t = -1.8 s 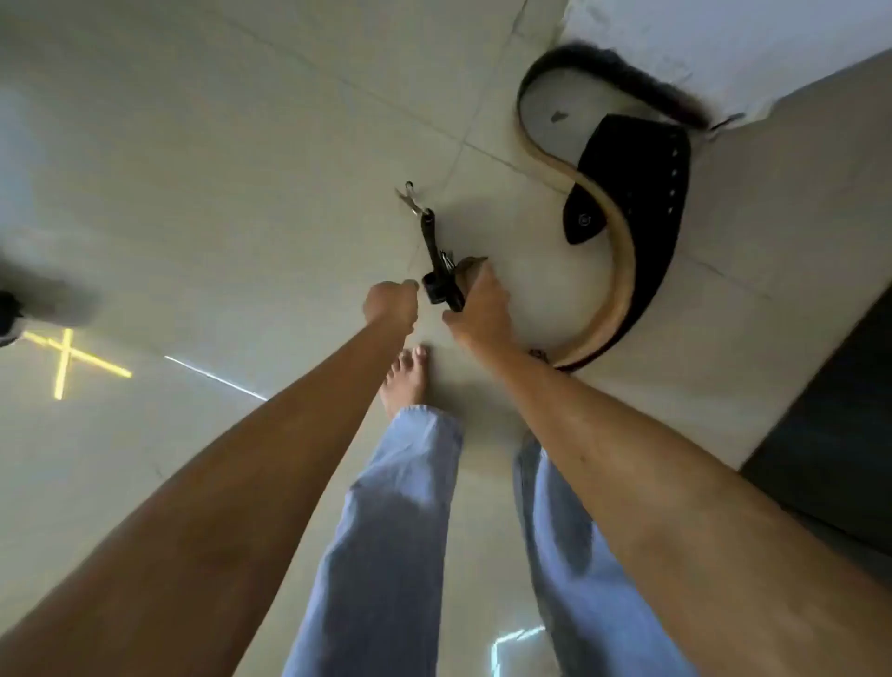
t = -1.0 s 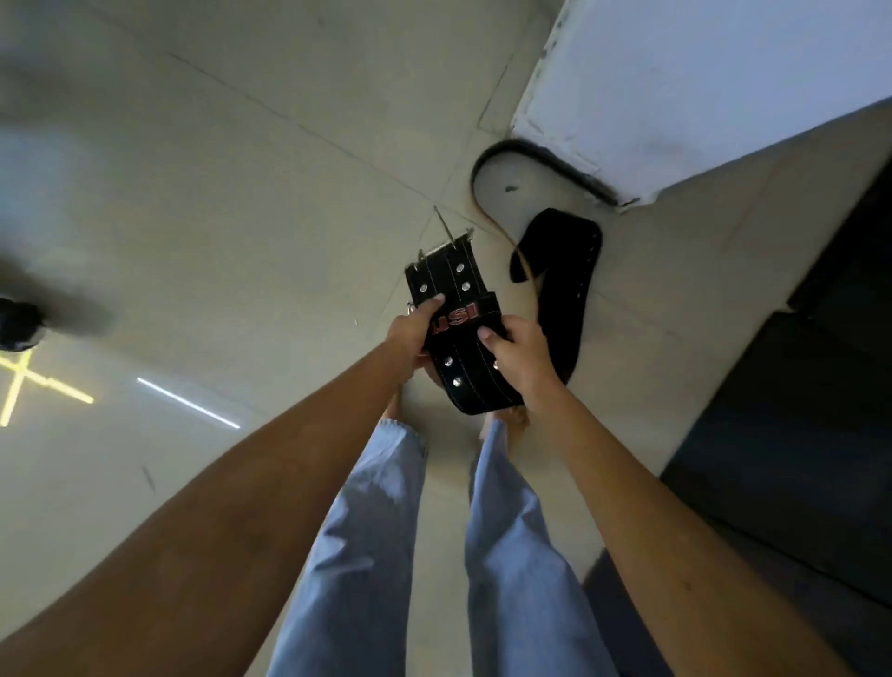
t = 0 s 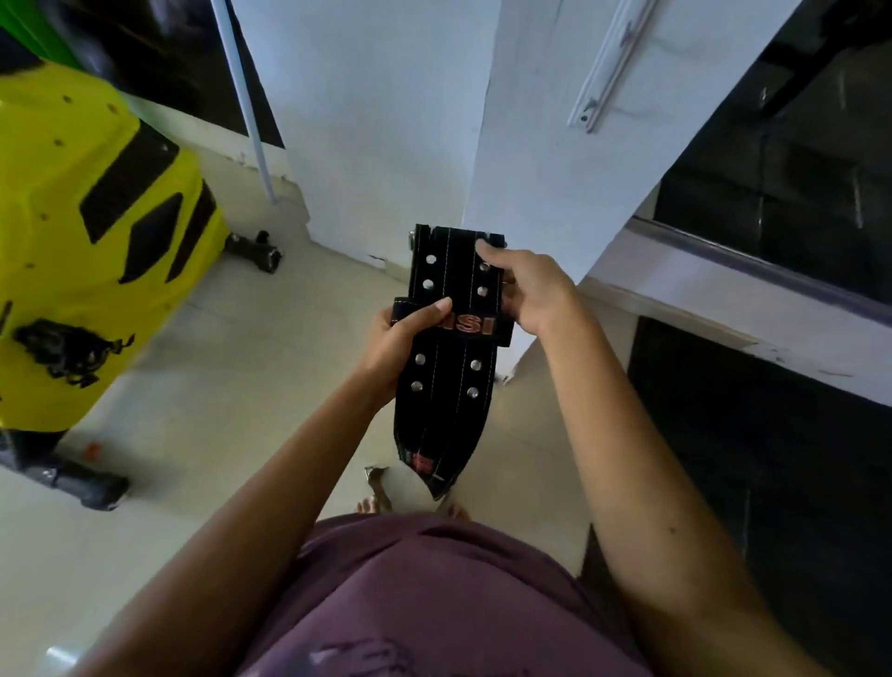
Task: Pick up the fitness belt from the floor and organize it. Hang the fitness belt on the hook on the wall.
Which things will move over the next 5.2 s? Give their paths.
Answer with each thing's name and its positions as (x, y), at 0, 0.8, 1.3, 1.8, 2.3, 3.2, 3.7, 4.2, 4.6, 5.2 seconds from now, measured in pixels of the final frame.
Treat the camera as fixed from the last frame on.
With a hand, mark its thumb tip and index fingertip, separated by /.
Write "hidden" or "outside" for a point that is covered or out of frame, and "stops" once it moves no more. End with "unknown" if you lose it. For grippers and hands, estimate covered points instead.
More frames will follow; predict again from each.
black USI weightlifting belt: (443, 405) (418, 396) (398, 410) (445, 406) (433, 421) (429, 423) (456, 382) (544, 203) outside outside
left hand: (448, 310)/(450, 317) (403, 308)/(409, 310) (383, 293)/(395, 298) (424, 430)/(430, 403) (431, 290)/(436, 283) (430, 330)/(437, 328) (457, 250)/(464, 261) outside unknown
right hand: (471, 250)/(473, 260) (440, 236)/(443, 232) (399, 364)/(408, 332) (447, 322)/(455, 308) (434, 377)/(443, 347) (476, 317)/(463, 327) (506, 265)/(496, 268) outside unknown

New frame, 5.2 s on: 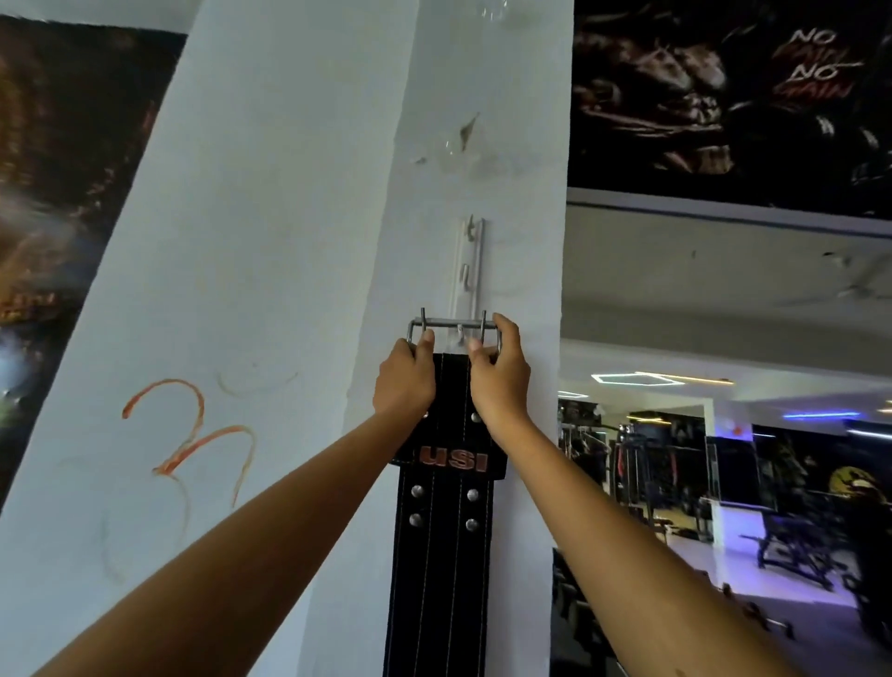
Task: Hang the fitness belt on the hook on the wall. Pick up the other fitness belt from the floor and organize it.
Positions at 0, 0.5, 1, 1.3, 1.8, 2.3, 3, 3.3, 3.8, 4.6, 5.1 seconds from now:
black USI weightlifting belt: (443, 558) (440, 611) outside outside outside stops
left hand: (426, 329)/(424, 360) (417, 369)/(419, 401) (413, 588)/(407, 531) outside unknown
right hand: (477, 340)/(494, 315) (470, 353)/(500, 316) (414, 604)/(451, 537) outside unknown

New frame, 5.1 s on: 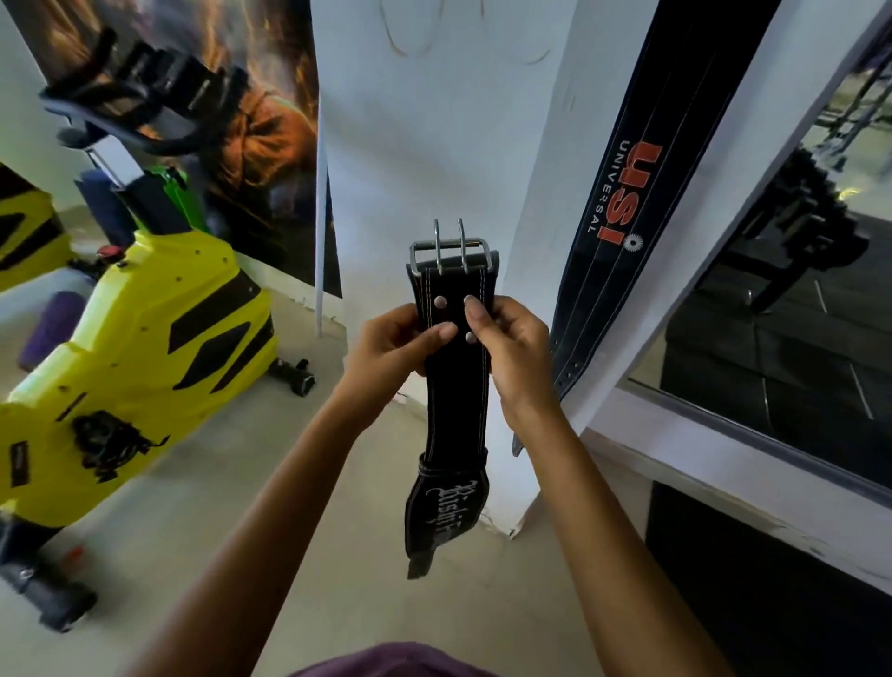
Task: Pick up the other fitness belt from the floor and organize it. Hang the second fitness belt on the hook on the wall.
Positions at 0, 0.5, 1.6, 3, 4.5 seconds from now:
black Rishi leather belt with tan lining: (452, 468) (448, 475) (469, 482) (619, 194) (712, 76)
left hand: (451, 327)/(441, 330) (456, 386)/(458, 373) (484, 332)/(471, 286) outside outside
right hand: (470, 301)/(461, 315) (478, 309)/(467, 318) (510, 335)/(545, 284) outside outside

